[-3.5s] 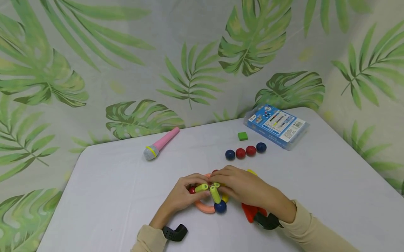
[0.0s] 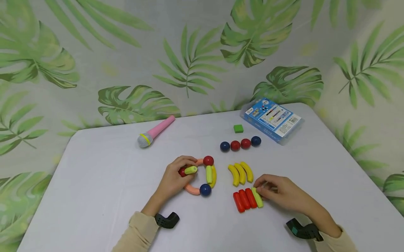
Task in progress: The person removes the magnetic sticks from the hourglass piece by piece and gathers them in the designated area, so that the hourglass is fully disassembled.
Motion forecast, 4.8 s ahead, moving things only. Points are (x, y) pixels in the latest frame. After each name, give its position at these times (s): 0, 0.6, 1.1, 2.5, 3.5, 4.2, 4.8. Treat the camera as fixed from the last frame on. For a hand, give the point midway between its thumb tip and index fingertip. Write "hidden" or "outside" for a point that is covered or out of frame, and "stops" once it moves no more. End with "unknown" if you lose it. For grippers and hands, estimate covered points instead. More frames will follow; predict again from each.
light green straight magnetic stick: (209, 174) (209, 174) (210, 189) (214, 190) (251, 178) (263, 195) (264, 196)
light green straight magnetic stick: (191, 170) (191, 169) (192, 175) stops
peach curved magnetic stick: (199, 162) (199, 162) (204, 174) (208, 179) stops
yellow curved magnetic stick: (214, 176) (214, 176) (211, 203) (214, 213) (214, 210) stops
red magnetic ball: (208, 161) (208, 161) (215, 176) hidden (220, 192) stops
dark blue magnetic ball: (205, 190) (205, 190) (198, 209) (197, 214) stops
peach curved magnetic stick: (192, 190) (192, 190) (186, 200) stops
left hand: (199, 169) (199, 168) (202, 175) (205, 178) stops
right hand: (258, 188) (259, 181) (243, 182) (217, 191) (253, 177) (260, 192) (262, 193)

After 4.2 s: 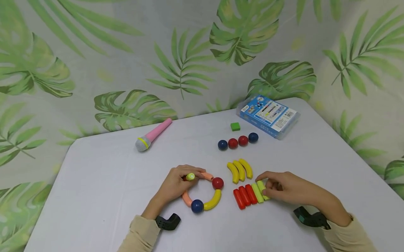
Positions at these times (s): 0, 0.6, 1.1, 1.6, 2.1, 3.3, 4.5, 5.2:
light green straight magnetic stick: (190, 177) (190, 177) (190, 178) (192, 182) (192, 179) (237, 172) (268, 190) (268, 190)
left hand: (204, 177) (204, 177) (195, 177) (196, 182) (195, 182) (194, 175) (192, 172) (192, 171)
right hand: (260, 187) (262, 188) (259, 180) (220, 183) (197, 179) (244, 170) (265, 180) (267, 180)

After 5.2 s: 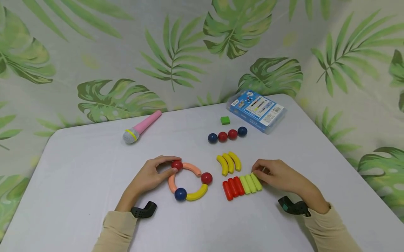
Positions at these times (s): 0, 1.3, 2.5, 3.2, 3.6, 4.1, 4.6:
peach curved magnetic stick: (192, 168) (192, 168) (190, 171) (202, 155) (219, 152) (235, 151) (238, 158)
right hand: (255, 173) (218, 161) (192, 167) (205, 153) (223, 149) (238, 147) (241, 153)

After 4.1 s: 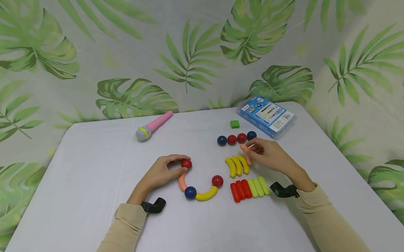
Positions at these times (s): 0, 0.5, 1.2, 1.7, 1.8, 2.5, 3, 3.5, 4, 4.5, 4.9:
yellow curved magnetic stick: (208, 195) (208, 195) (208, 195) (208, 195) (208, 195) (206, 194) (206, 193) (208, 193) (213, 186) (224, 163) (224, 165)
red magnetic ball: (217, 181) (217, 181) (217, 181) (217, 181) (217, 180) (213, 177) (210, 175) stops
right hand: (248, 150) (250, 156) (243, 155) (217, 175) (213, 182) (210, 193) (211, 193) (214, 193) (218, 186) (229, 165) (228, 162)

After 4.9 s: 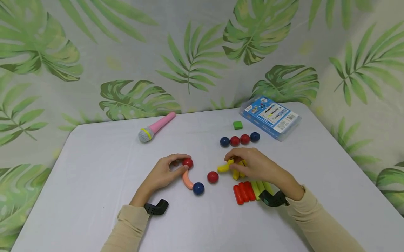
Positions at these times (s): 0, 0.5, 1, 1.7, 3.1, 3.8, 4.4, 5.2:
yellow curved magnetic stick: (227, 167) (228, 171) (224, 174) (226, 170) (229, 167) stops
red magnetic ball: (213, 177) (213, 177) (213, 177) (213, 177) (212, 185) (245, 139) (267, 129) (264, 134)
right hand: (231, 164) (229, 164) (222, 177) (231, 177) (212, 186) (247, 140) (268, 129) (266, 130)

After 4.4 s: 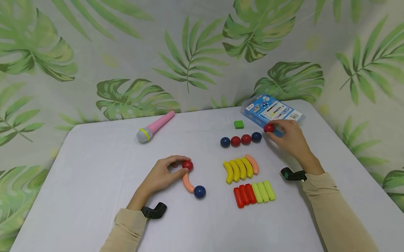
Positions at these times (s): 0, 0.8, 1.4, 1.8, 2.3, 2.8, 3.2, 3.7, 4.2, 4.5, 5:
dark blue magnetic ball: (199, 192) (199, 192) (204, 191) (204, 193) (206, 199) (208, 195) (226, 142) (237, 127) (236, 132) stops
red magnetic ball: (187, 166) (188, 166) (188, 167) (188, 168) (189, 168) (187, 168) (187, 168) (187, 168) (187, 168) (187, 168) (200, 173)
right hand: (270, 129) (269, 130) (238, 148) (209, 188) (206, 202) (208, 196) (228, 145) (238, 126) (237, 129) (228, 134) (207, 170)

